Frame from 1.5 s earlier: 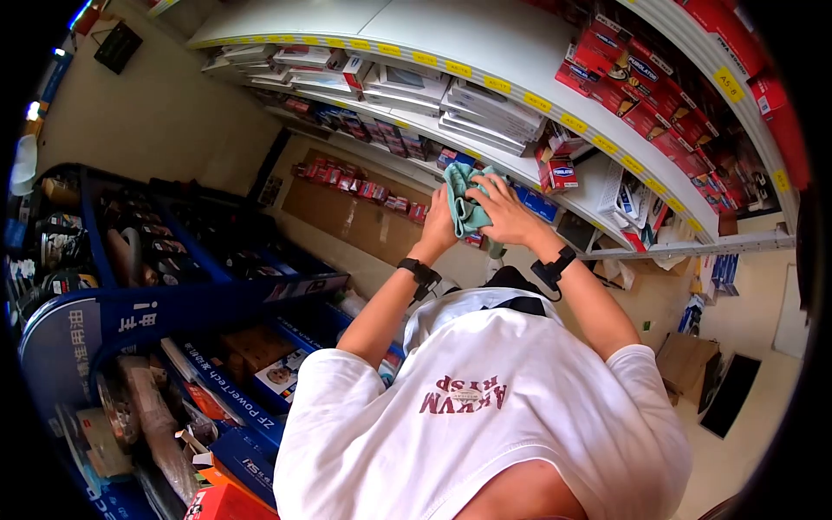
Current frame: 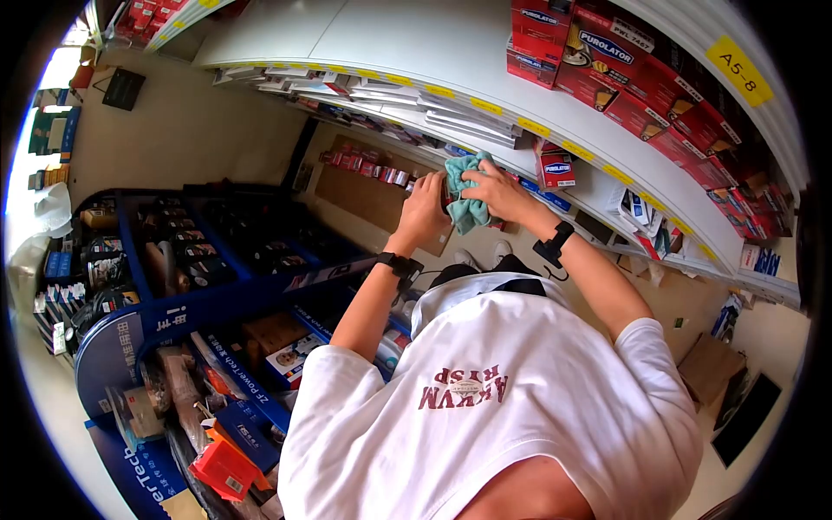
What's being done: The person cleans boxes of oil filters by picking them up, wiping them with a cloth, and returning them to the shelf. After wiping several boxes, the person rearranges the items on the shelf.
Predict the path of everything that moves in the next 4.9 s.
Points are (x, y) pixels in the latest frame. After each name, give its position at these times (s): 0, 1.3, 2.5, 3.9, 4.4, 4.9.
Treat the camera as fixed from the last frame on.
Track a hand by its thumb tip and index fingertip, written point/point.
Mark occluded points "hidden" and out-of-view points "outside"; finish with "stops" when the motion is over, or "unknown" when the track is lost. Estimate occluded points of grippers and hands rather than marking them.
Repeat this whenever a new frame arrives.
teal cleaning cloth: (467, 192) (421, 174) (398, 159) (408, 152) (392, 150) (389, 149)
red Purolator oil filter box: (449, 192) hidden (365, 169) (352, 173) (361, 164) (357, 162)
left hand: (450, 208)/(444, 170) (423, 197)/(414, 163) (357, 169)/(356, 144) (338, 159)/(349, 147) (346, 152)/(358, 136) (367, 163)/(358, 145)
right hand: (484, 194)/(465, 196) (422, 188)/(414, 162) (395, 171)/(394, 144) (398, 169)/(406, 142) (378, 180)/(387, 149) (384, 173)/(384, 140)

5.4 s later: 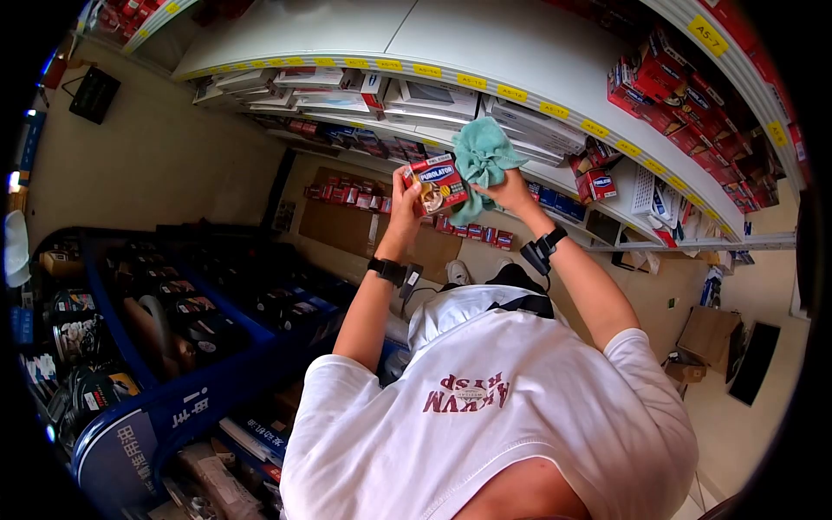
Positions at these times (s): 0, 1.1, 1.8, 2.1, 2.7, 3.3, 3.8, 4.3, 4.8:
teal cleaning cloth: (484, 157) (468, 164) (477, 166) (467, 193) (464, 211) (521, 222) (540, 232) (564, 237) (585, 241)
red Purolator oil filter box: (438, 183) (427, 177) (432, 163) (428, 162) (411, 118) (411, 30) (525, 33) (589, 52) (598, 56)
left hand: (421, 179)/(419, 164) (400, 164)/(408, 149) (399, 152)/(395, 136) (417, 156)/(402, 132) (420, 137)/(410, 109) (438, 37)/(408, 12) (553, 57)/(529, 14) (606, 93)/(598, 39) (607, 96)/(604, 39)
right hand: (470, 182)/(478, 150) (463, 188)/(465, 155) (459, 187)/(465, 155) (452, 198)/(454, 172) (473, 224)/(464, 201) (529, 233)/(534, 221) (544, 243)/(548, 229) (567, 248)/(572, 236) (589, 255)/(591, 238)

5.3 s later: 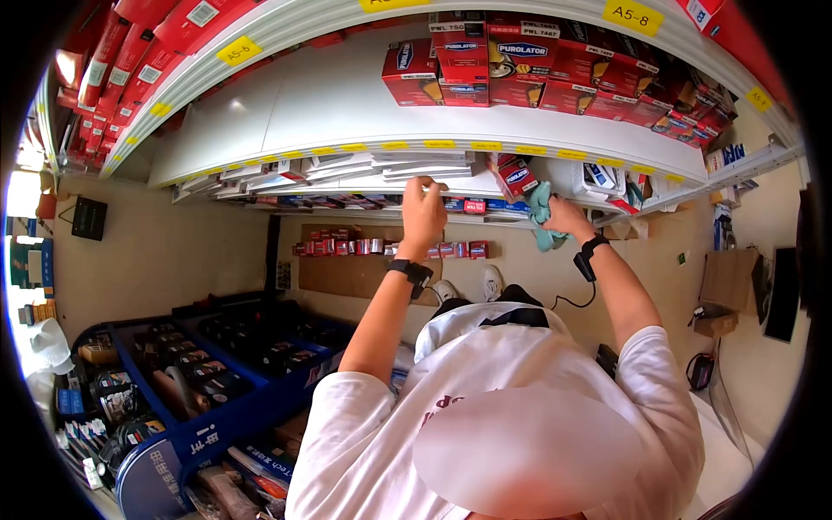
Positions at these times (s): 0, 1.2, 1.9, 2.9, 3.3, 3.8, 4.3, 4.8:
teal cleaning cloth: (542, 213) (535, 217) (432, 216) (363, 211) (368, 203) (352, 231) (390, 233) (379, 232)
red Purolator oil filter box: (515, 177) (506, 194) hidden (350, 225) (346, 225) (334, 221) (341, 229) (349, 229)
left hand: (431, 193)/(443, 184) (507, 210)/(491, 181) (443, 231)/(428, 201) (361, 233)/(344, 212) (349, 239)/(331, 216) (343, 225)/(327, 220) (338, 232)/(328, 211) (331, 219)/(341, 207)
right hand: (543, 223)/(547, 200) (541, 226)/(540, 202) (454, 229)/(430, 212) (383, 220)/(357, 208) (383, 210)/(360, 193) (370, 241)/(347, 226) (397, 236)/(382, 218) (387, 238)/(372, 216)

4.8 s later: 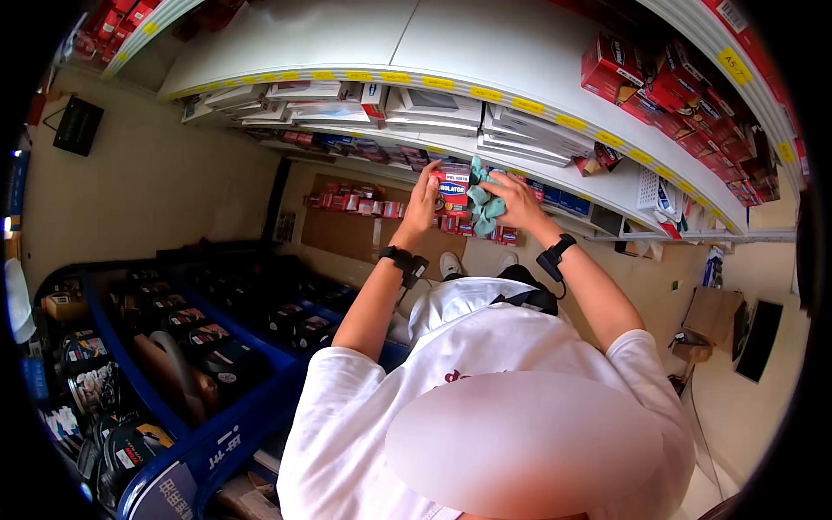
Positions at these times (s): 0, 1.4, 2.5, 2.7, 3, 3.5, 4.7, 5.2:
teal cleaning cloth: (484, 200) (495, 189) (524, 222) (544, 229) (562, 235) (577, 231) (541, 196) (489, 200)
red Purolator oil filter box: (452, 188) (462, 173) (409, 141) (386, 117) (387, 55) (520, 42) (572, 46) (572, 46)
left hand: (435, 172)/(441, 161) (463, 175)/(443, 156) (428, 152)/(399, 125) (412, 126)/(378, 102) (418, 63)/(374, 38) (547, 59)/(515, 20) (523, 110)/(527, 93) (492, 216)/(475, 166)
right hand: (489, 209)/(481, 181) (493, 178)/(493, 171) (517, 215)/(519, 201) (537, 221)/(535, 201) (558, 230)/(555, 211) (578, 230)/(573, 215) (554, 209)/(543, 194) (494, 212)/(485, 172)

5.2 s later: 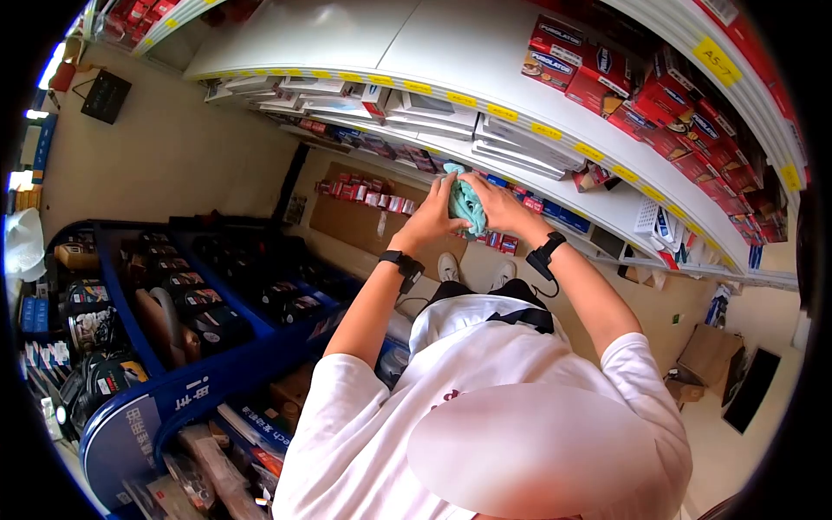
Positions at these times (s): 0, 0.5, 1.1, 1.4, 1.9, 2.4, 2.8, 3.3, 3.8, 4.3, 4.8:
teal cleaning cloth: (465, 204) (436, 200) (429, 178) (417, 170) (414, 187) (428, 210) (437, 196) (427, 187) (452, 188) (459, 184) (474, 181)
left hand: (467, 220)/(455, 170) (437, 208)/(434, 171) (412, 183)/(410, 156) (409, 164)/(393, 137) (408, 178)/(403, 157) (422, 220)/(426, 167) (427, 202)/(427, 166) (422, 191)/(419, 170) (460, 202)/(447, 162) (462, 195)/(450, 160) (478, 196)/(462, 156)
right hand: (469, 217)/(463, 176) (458, 206)/(434, 164) (440, 209)/(435, 173) (426, 212)/(427, 197) (436, 213)/(434, 198) (445, 197)/(428, 182) (445, 179)/(441, 168) (443, 186)/(446, 174) (453, 203)/(466, 168) (565, 210)/(575, 195) (597, 182)/(634, 168)

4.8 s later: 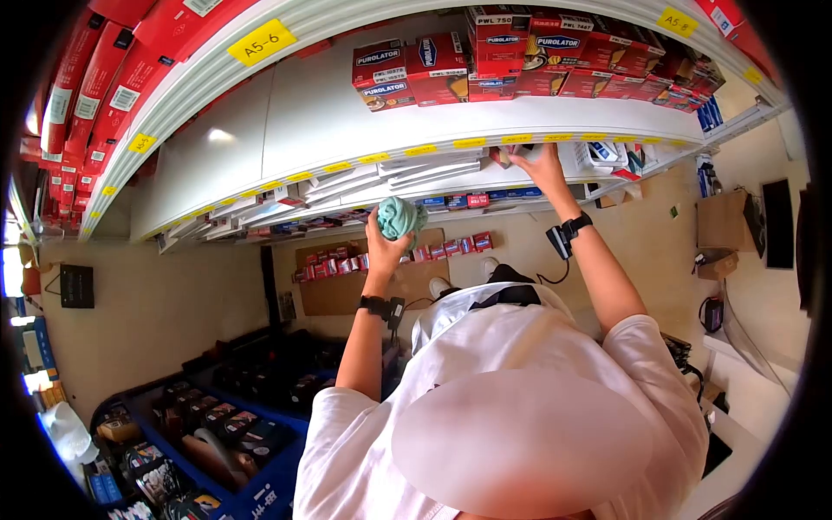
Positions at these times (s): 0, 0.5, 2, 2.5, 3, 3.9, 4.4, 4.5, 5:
teal cleaning cloth: (400, 218) (407, 223) (442, 229) (450, 206) (427, 219) (361, 254) (325, 263) (322, 268) (307, 271)
red Purolator oil filter box: (516, 153) (515, 153) (456, 186) (465, 208) (456, 224) (380, 228) (335, 257) (334, 255) (313, 251)
left hand: (410, 230)/(379, 202) (419, 233)/(383, 208) (442, 224)/(416, 203) (460, 222)/(446, 198) (438, 228)/(421, 206) (355, 248)/(341, 236) (322, 262)/(312, 249) (319, 267)/(310, 253) (298, 268)/(299, 263)
right hand: (509, 153)/(537, 118) (512, 148)/(526, 124) (461, 199)/(454, 158) (466, 228)/(456, 187) (459, 241)/(446, 199) (368, 215)/(366, 189) (325, 253)/(322, 240) (323, 248)/(320, 236) (302, 253)/(311, 216)

